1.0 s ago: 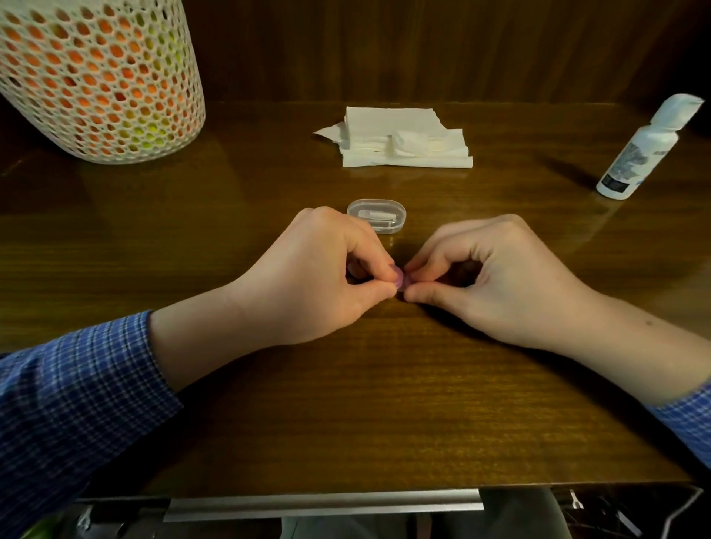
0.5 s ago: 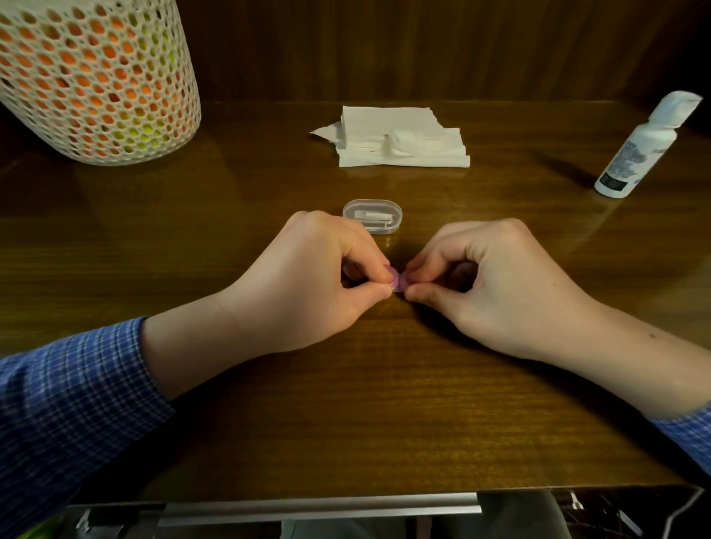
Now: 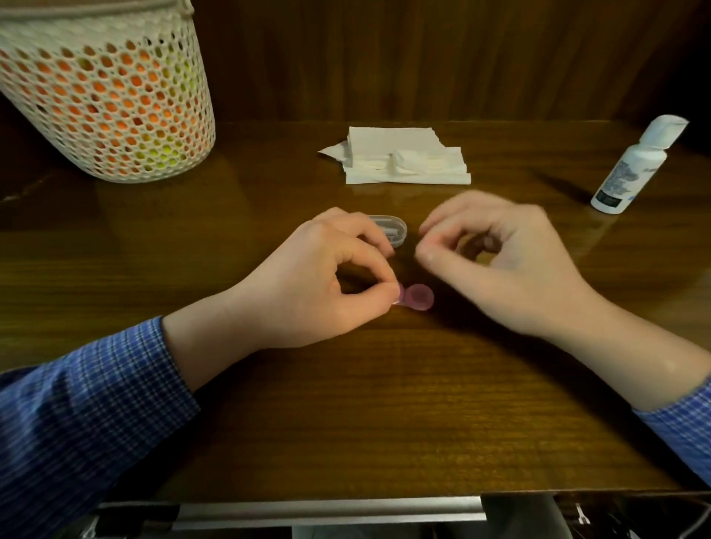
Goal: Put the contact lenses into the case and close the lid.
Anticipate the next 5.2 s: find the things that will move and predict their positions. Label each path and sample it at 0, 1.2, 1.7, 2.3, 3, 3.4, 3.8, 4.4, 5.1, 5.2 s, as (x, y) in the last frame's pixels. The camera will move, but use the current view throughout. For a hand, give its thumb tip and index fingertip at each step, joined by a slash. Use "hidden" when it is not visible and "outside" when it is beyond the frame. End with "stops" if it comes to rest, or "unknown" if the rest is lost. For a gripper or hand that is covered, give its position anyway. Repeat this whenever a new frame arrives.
pink contact lens holder: (405, 296) (404, 295) (404, 295) (404, 295) (404, 295) (406, 293) (396, 259) (386, 262) stops
clear plastic hinged case: (381, 231) (374, 238) (373, 238) (373, 245) (382, 253) (381, 253) stops
left hand: (395, 286)/(401, 286) (367, 245)/(372, 226) (367, 249)/(369, 224) (369, 260)/(364, 205) (371, 270)/(364, 212) (376, 278)/(363, 204) (379, 279)/(366, 201) (378, 276)/(369, 196) (373, 273)/(385, 232) (371, 270)/(383, 236)
right hand: (417, 254)/(414, 257) (373, 246)/(365, 239) (372, 244)/(376, 254) (383, 239)/(372, 231) (417, 237)/(422, 230) (416, 310)/(415, 300) (414, 263)/(404, 257) (408, 263)/(393, 260) (414, 253)/(402, 245) (411, 263)/(397, 258)

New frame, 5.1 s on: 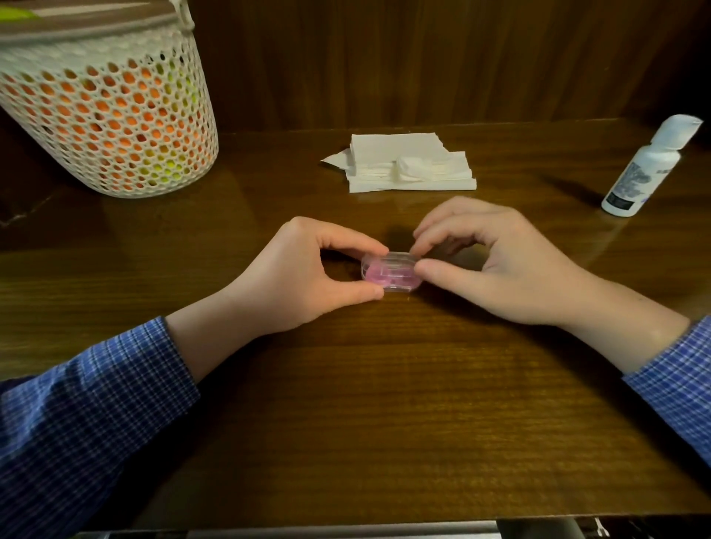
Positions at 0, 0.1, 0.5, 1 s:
left hand: (379, 285)/(390, 243) (377, 282)/(387, 247) (376, 274)/(387, 263) (382, 274)/(394, 265)
right hand: (419, 265)/(408, 256) (417, 275)/(403, 270) stops

